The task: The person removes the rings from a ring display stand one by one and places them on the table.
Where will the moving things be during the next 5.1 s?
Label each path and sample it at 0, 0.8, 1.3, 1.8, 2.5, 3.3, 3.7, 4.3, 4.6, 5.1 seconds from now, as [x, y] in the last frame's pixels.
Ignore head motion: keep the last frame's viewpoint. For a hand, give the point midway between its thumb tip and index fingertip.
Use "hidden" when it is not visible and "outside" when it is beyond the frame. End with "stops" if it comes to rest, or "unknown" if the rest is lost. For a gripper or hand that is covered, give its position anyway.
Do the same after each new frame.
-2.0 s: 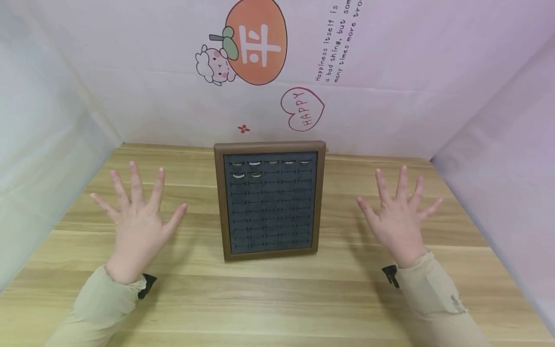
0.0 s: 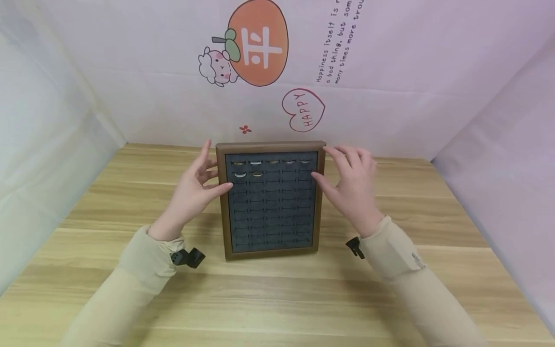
thin silver ring: [305, 162] [305, 163] [306, 165] [310, 170] [312, 172] [336, 177] [356, 190] [355, 197] [353, 202] [349, 208]
right hand: [324, 162] [311, 162] [312, 165] [317, 171] [320, 170] [344, 180] [363, 193] [364, 198] [360, 203] [357, 210]

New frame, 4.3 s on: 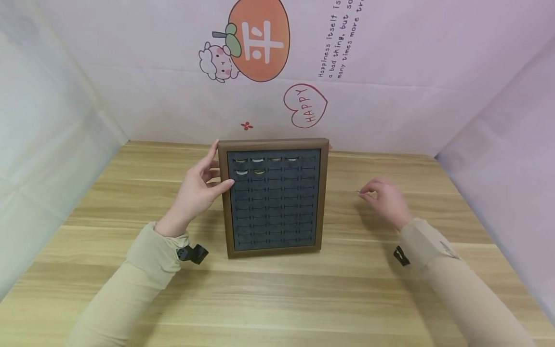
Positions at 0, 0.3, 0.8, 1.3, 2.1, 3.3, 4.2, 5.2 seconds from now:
thin silver ring: [358, 194] [356, 198] [351, 204] stops
right hand: [366, 195] [363, 200] [360, 206] [360, 208] [362, 194] [336, 172] [300, 162] [298, 161]

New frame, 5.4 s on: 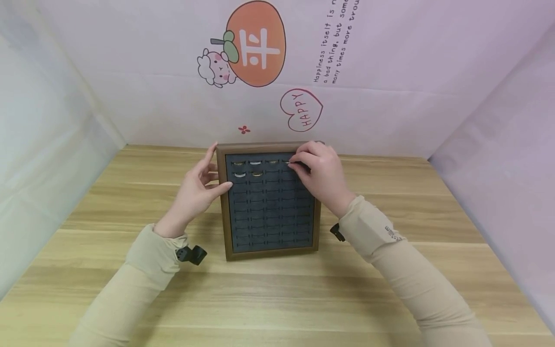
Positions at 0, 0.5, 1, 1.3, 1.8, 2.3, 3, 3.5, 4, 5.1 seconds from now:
thin metal ring: [289, 163] [290, 163] [291, 164] [297, 159] [310, 169] [330, 174] [360, 181] [363, 197] [361, 206] [358, 206]
right hand: [295, 163] [296, 164] [300, 166] [304, 166] [316, 174] [336, 180] [363, 186] [369, 200] [366, 207] [369, 203]

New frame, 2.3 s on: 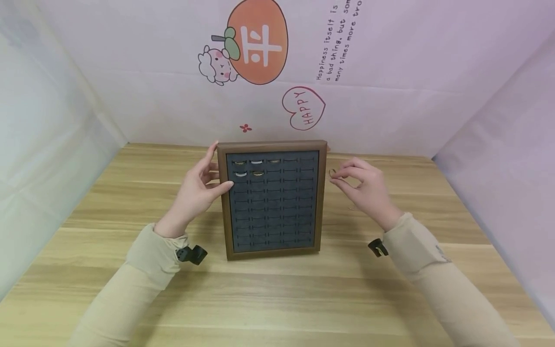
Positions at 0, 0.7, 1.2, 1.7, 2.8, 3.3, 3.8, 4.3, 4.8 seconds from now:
thin metal ring: [333, 173] [363, 181] [366, 197] [364, 206] stops
right hand: [339, 180] [367, 186] [372, 200] [369, 207] [372, 203] [370, 194] [367, 177] [350, 174] [332, 173]

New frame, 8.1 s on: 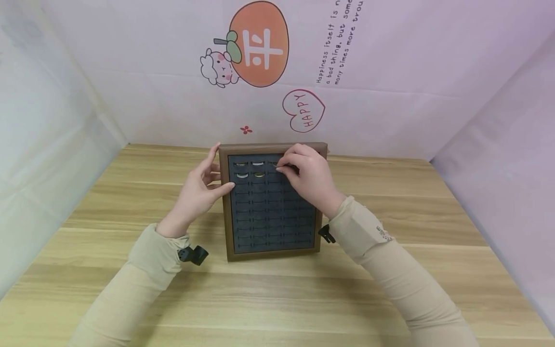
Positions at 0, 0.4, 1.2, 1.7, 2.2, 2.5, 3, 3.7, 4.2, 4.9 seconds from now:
thin gold ring: [277, 167] [277, 168] [291, 179] [303, 186] [317, 191] [338, 194] [368, 196] [381, 202] [376, 202] [372, 206]
right hand: [284, 167] [285, 171] [299, 185] [311, 190] [326, 196] [347, 199] [377, 201] [387, 205] [382, 205] [378, 208]

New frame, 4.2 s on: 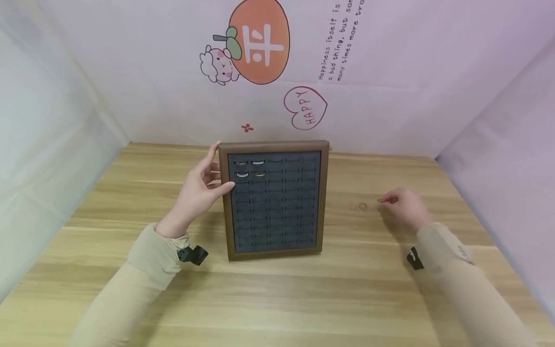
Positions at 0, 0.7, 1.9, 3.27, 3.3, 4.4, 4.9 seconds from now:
right hand: [386, 205] [382, 208] [382, 194] [324, 197] [323, 197] [275, 181] [269, 177]

